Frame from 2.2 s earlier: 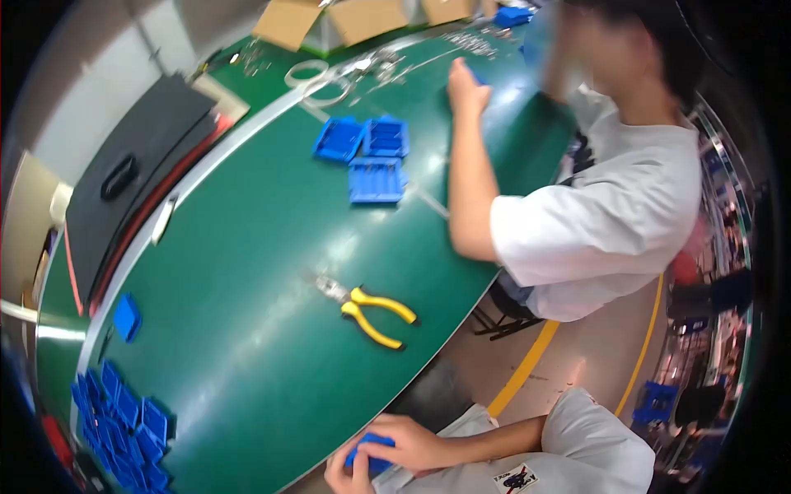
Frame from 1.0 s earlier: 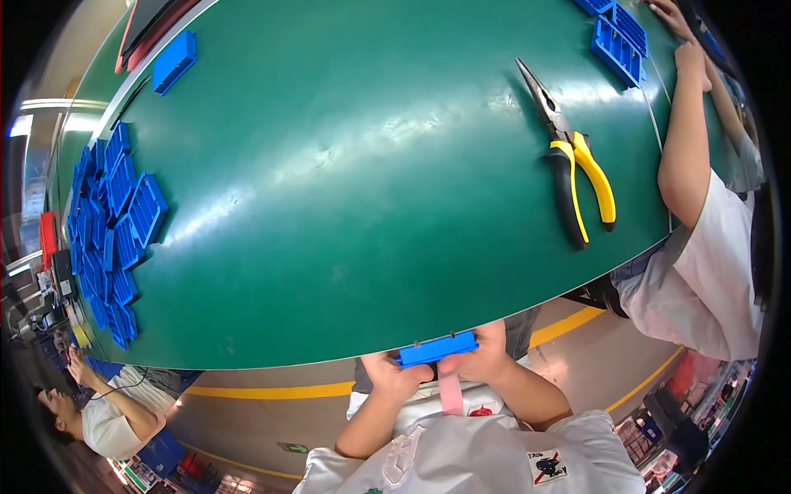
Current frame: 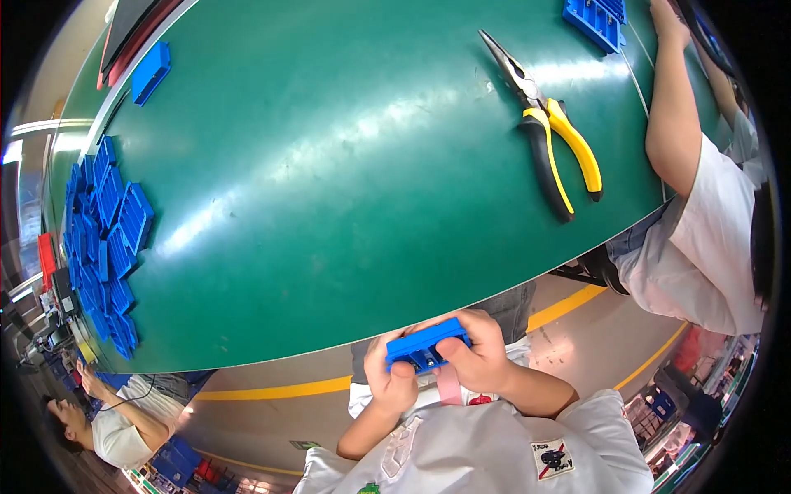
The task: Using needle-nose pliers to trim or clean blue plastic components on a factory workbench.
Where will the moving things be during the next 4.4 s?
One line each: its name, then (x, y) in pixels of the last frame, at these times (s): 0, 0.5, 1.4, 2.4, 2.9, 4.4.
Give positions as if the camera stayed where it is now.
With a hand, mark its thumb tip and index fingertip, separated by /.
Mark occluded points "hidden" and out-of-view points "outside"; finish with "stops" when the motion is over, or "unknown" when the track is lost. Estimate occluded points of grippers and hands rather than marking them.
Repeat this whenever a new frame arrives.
yellow and black needle-nose pliers: (545, 120) (545, 120) (545, 120) (545, 120) (545, 120) (589, 283)
blue plastic battery holder: (426, 345) (426, 341) (429, 347) (433, 375) (259, 374) hidden
blue plastic battery holder: (593, 22) (593, 22) (593, 22) (593, 22) (593, 22) (574, 35)
left hand: (396, 372)/(400, 316) (404, 352)/(410, 322) (404, 368)/(408, 331) (403, 383)/(413, 365) (250, 378)/(249, 355) (578, 76)/(557, 23)
right hand: (432, 348)/(416, 331) (431, 337)/(421, 318) (432, 353)/(425, 318) (439, 374)/(432, 358) (550, 291)/(544, 281) (557, 305)/(546, 296)

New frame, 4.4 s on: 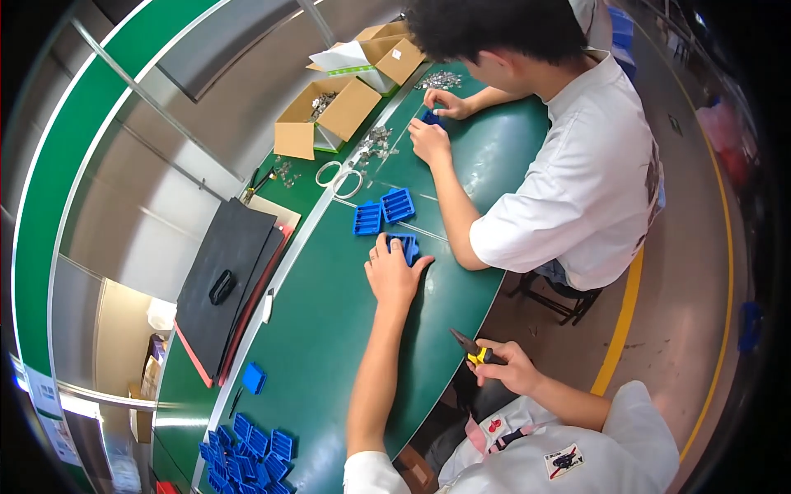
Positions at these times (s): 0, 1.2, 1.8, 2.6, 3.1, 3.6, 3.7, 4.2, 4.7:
yellow and black needle-nose pliers: (478, 354) (327, 387) (329, 389) (337, 391) (338, 391) (342, 389) (346, 388) (339, 399) (349, 393)
blue plastic battery holder: (403, 249) (253, 391) (259, 391) (271, 382) (275, 380) (280, 369) (280, 367) (278, 371) (253, 368)
left hand: (426, 259)/(396, 245) (272, 381)/(254, 369) (275, 387)/(260, 370) (290, 374)/(271, 362) (291, 375)/(276, 360) (291, 367)/(283, 352) (292, 366)/(285, 353) (298, 363)/(277, 352) (256, 372)/(240, 362)
right hand: (479, 373)/(472, 374) (343, 402)/(341, 405) (344, 405)/(351, 408) (355, 407)/(355, 404) (355, 406)/(357, 408) (358, 402)/(369, 410) (362, 398)/(374, 409) (357, 412)/(354, 410) (367, 406)/(372, 409)

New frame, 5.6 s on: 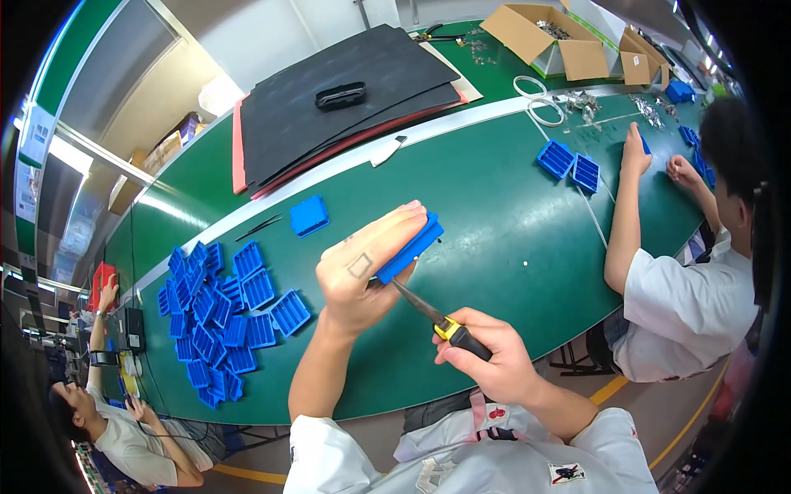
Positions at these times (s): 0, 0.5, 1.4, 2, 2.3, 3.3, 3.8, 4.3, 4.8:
yellow and black needle-nose pliers: (447, 329) (458, 327) (495, 307) (478, 301) (465, 311) (454, 317) (455, 315) (465, 313) (456, 318)
blue plastic battery holder: (409, 249) (413, 234) (419, 236) (381, 240) (382, 255) (374, 262) (380, 259) (387, 253) (391, 251)
left hand: (416, 248)/(423, 218) (412, 239)/(431, 222) (406, 250)/(427, 228) (383, 251)/(381, 210) (401, 254)/(405, 223) (402, 257)/(397, 233) (398, 254)/(402, 230) (401, 248)/(407, 227) (411, 244)/(410, 213)
right hand: (449, 353)/(442, 355) (456, 348)/(456, 360) (493, 321)/(485, 325) (471, 321)/(464, 325) (459, 331)/(451, 331) (450, 340)/(440, 335) (454, 335)/(449, 341) (464, 334)/(458, 345) (458, 337)/(445, 344)

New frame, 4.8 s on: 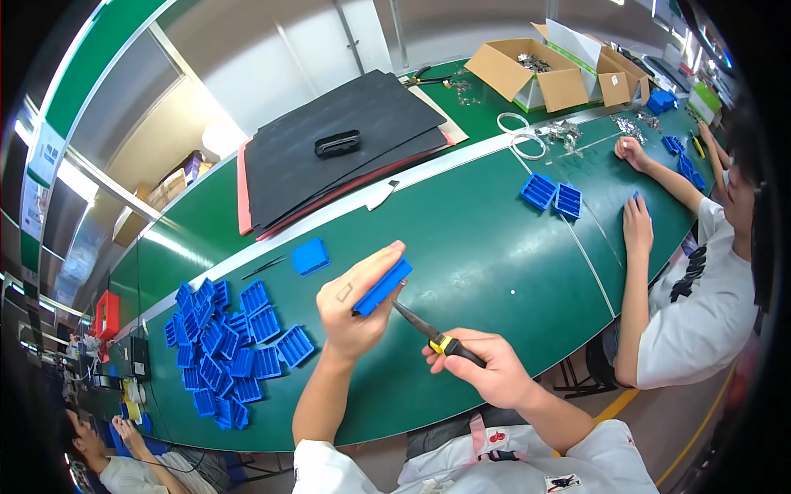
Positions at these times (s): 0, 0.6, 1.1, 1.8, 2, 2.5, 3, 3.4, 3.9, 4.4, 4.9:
yellow and black needle-nose pliers: (444, 343) (441, 345) (443, 340) (442, 341) (442, 341) (440, 341) (439, 342) (460, 345) (492, 323) stops
blue plastic battery holder: (383, 287) (389, 283) (394, 282) (389, 283) (393, 283) (393, 282) (391, 281) (405, 278) (483, 449) (464, 426) (463, 429)
left hand: (401, 280)/(398, 252) (401, 278)/(405, 252) (407, 276)/(408, 249) (405, 276)/(406, 251) (405, 277)/(409, 252) (408, 278)/(409, 251) (400, 278)/(407, 252) (407, 279)/(424, 261) (475, 457)/(479, 444) (463, 439)/(447, 422) (462, 443)/(437, 419)
right hand: (447, 360)/(436, 367) (444, 363)/(438, 367) (444, 359)/(439, 366) (444, 359)/(437, 367) (445, 360)/(437, 367) (444, 361)/(436, 368) (442, 361)/(440, 371) (467, 355)/(464, 373) (484, 397)/(480, 387) (467, 433)/(471, 417) (468, 441)/(462, 415)

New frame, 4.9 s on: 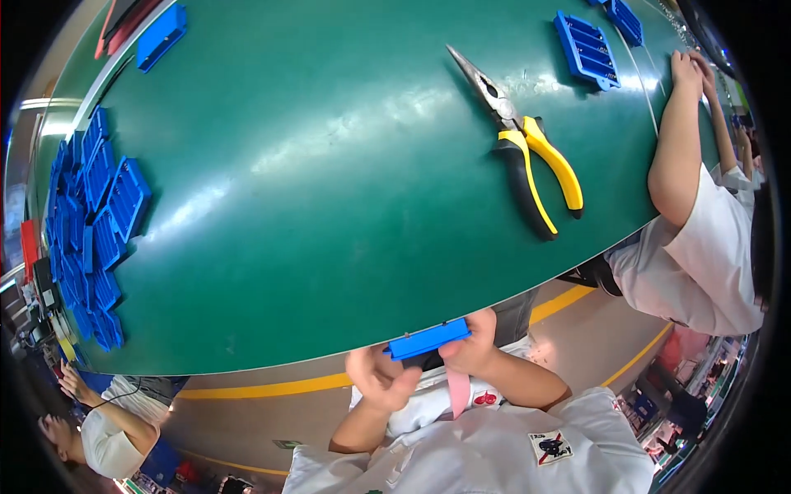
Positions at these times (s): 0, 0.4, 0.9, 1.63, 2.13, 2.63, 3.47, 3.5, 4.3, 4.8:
blue plastic battery holder: (428, 340) (425, 350) (425, 342) (425, 339) (413, 337) (403, 336) (416, 336) (416, 337) (421, 336) (427, 338)
left hand: (424, 367)/(381, 316) (407, 358)/(387, 310) (392, 377)/(401, 315) (390, 349)/(402, 322) (380, 328)/(392, 316) (423, 341)/(397, 305) (389, 367)/(384, 300) (390, 364)/(383, 300) (382, 368)/(392, 305) (389, 364)/(408, 307)
right hand: (436, 369)/(425, 311) (427, 375)/(423, 313) (429, 354)/(421, 321) (426, 335)/(422, 311) (418, 325)/(406, 315) (451, 380)/(433, 290) (427, 361)/(409, 316) (426, 363)/(409, 315) (436, 355)/(417, 323) (428, 339)/(417, 328)

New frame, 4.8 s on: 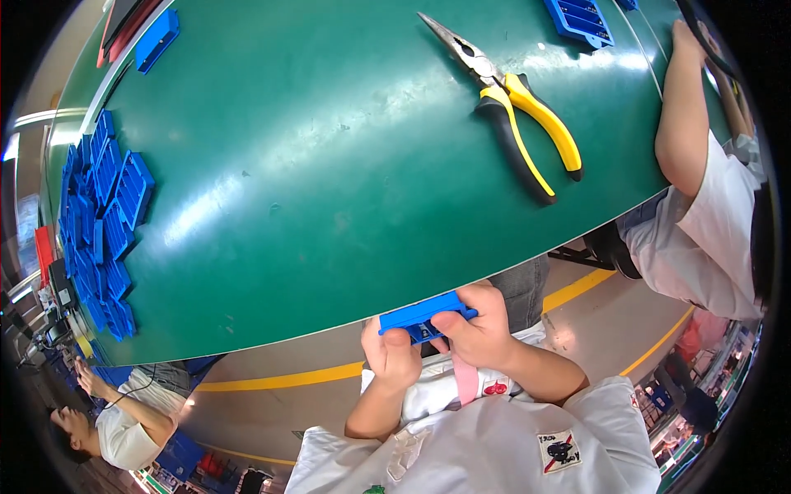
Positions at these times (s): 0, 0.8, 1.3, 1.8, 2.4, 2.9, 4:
blue plastic battery holder: (426, 317) (428, 336) (436, 355) (337, 366) (82, 233) hidden hidden
left hand: (385, 343)/(409, 286) (385, 349)/(411, 306) (389, 348)/(427, 333) (330, 358)/(349, 337) (58, 236)/(64, 241) (447, 480)/(465, 456) (466, 458)/(511, 475)
right hand: (426, 318)/(416, 307) (428, 339)/(420, 318) (438, 344)/(430, 341) (485, 334)/(454, 313) (470, 319)/(468, 333) (318, 371)/(308, 346) (534, 440)/(545, 444)

